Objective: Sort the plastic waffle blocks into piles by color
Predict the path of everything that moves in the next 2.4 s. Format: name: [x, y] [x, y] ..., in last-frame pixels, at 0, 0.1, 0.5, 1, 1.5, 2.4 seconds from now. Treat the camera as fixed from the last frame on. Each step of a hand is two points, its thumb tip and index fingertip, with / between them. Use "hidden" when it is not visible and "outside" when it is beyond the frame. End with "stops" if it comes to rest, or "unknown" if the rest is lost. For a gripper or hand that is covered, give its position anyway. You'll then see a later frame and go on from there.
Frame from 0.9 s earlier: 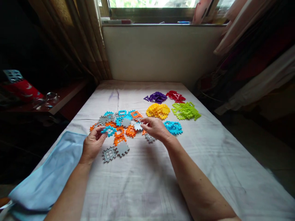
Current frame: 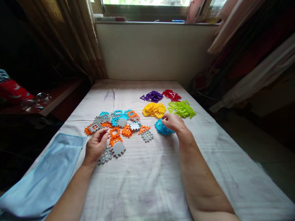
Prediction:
blue lattice waffle block: hidden hidden hidden [123, 120] [123, 121] [174, 119]
left hand: [108, 133]/[107, 129] [108, 134]/[107, 129] [120, 131]/[119, 123] [123, 129]/[123, 127] [118, 125]/[117, 122] [142, 127]/[142, 122]
right hand: [164, 122]/[162, 120] [164, 122]/[162, 121] [165, 119]/[165, 120] [164, 118]/[163, 119] [165, 117]/[164, 118] [178, 120]/[179, 122]

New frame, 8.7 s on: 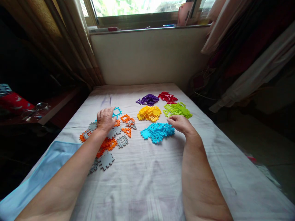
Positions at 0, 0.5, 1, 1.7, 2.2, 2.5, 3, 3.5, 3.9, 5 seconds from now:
blue open square waffle block: [117, 112] [145, 131] hidden hidden hidden hidden hidden hidden hidden hidden
blue square frame waffle block: hidden [113, 118] [115, 117] [117, 117] [150, 128] [150, 129] hidden hidden hidden hidden
blue toothed waffle block: [100, 120] [100, 120] [100, 120] [100, 120] [100, 120] [100, 120] [99, 120] [101, 121] [121, 117] hidden
pile of blue waffle blocks: [158, 132] [158, 132] [158, 132] [158, 132] [158, 132] [158, 132] [158, 132] [158, 132] [158, 132] [165, 133]
left hand: [115, 117]/[115, 109] [144, 138]/[144, 127] [124, 122]/[123, 118] [116, 121]/[117, 120] [148, 133]/[149, 131] [147, 132]/[147, 130] [103, 120]/[98, 117] [102, 119]/[99, 119] [122, 115]/[120, 113] [167, 136]/[161, 125]

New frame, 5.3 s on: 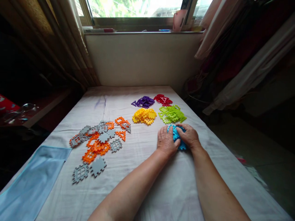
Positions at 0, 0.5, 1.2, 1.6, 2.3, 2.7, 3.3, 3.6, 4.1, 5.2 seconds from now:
gray triangle waffle block: [127, 127] [127, 127] [125, 125] [124, 128] [122, 132] [120, 131] [127, 138] [116, 147] stops
gray grid square waffle block: [116, 145] [116, 145] [116, 145] [116, 145] [116, 145] [116, 145] [116, 145] [116, 145] [112, 147] [147, 135]
left hand: [178, 140]/[171, 127] [162, 138]/[159, 124] [114, 155]/[114, 141] [108, 142]/[108, 134] [106, 144]/[106, 135] [84, 141]/[87, 136] [70, 140]/[77, 136] stops
right hand: [177, 128]/[175, 126] [174, 114]/[171, 112] [122, 123]/[120, 122] [120, 128]/[117, 126] [125, 134]/[125, 130] [128, 131]/[127, 128] [140, 137]/[140, 135] [118, 146]/[118, 144] [114, 151]/[114, 150] [153, 129]/[152, 130]

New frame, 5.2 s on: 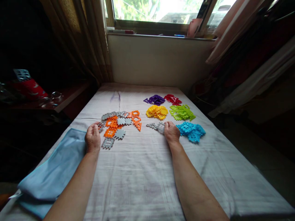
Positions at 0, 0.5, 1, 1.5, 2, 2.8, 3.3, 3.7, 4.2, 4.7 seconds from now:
gray solid square waffle block: [119, 134] [119, 134] [119, 134] [121, 133] [148, 127] stops
gray grid square waffle block: [108, 143] [108, 143] [108, 143] [108, 143] [108, 143] [113, 144] [118, 140] [152, 124] [156, 126] [157, 127]
gray open square waffle block: [99, 127] [99, 127] [99, 127] [99, 127] [99, 127] [99, 127] [99, 127] [99, 127] [98, 128] [124, 129]
right hand: [166, 123]/[164, 124] [152, 128]/[152, 124] [141, 132]/[140, 129] [123, 139]/[123, 134] [147, 129]/[149, 123] [116, 150]/[116, 139] [120, 145]/[121, 139] [151, 126]/[154, 122] [156, 127]/[159, 125] [164, 125]/[162, 123]

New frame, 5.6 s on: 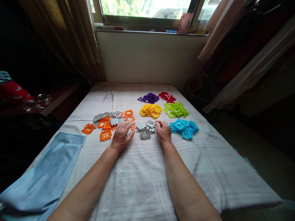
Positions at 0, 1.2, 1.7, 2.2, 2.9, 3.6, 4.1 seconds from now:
light gray solid waffle block: [115, 122] [142, 125] [151, 126] stops
gray solid square waffle block: [121, 121] [121, 121] [121, 121] [121, 122] [121, 122] [139, 131] [139, 132]
left hand: [133, 131]/[134, 123] [138, 126]/[140, 122] [150, 133]/[153, 127] [122, 125]/[122, 121] [123, 125]/[120, 121] [136, 129]/[136, 124] [121, 124]/[121, 124]

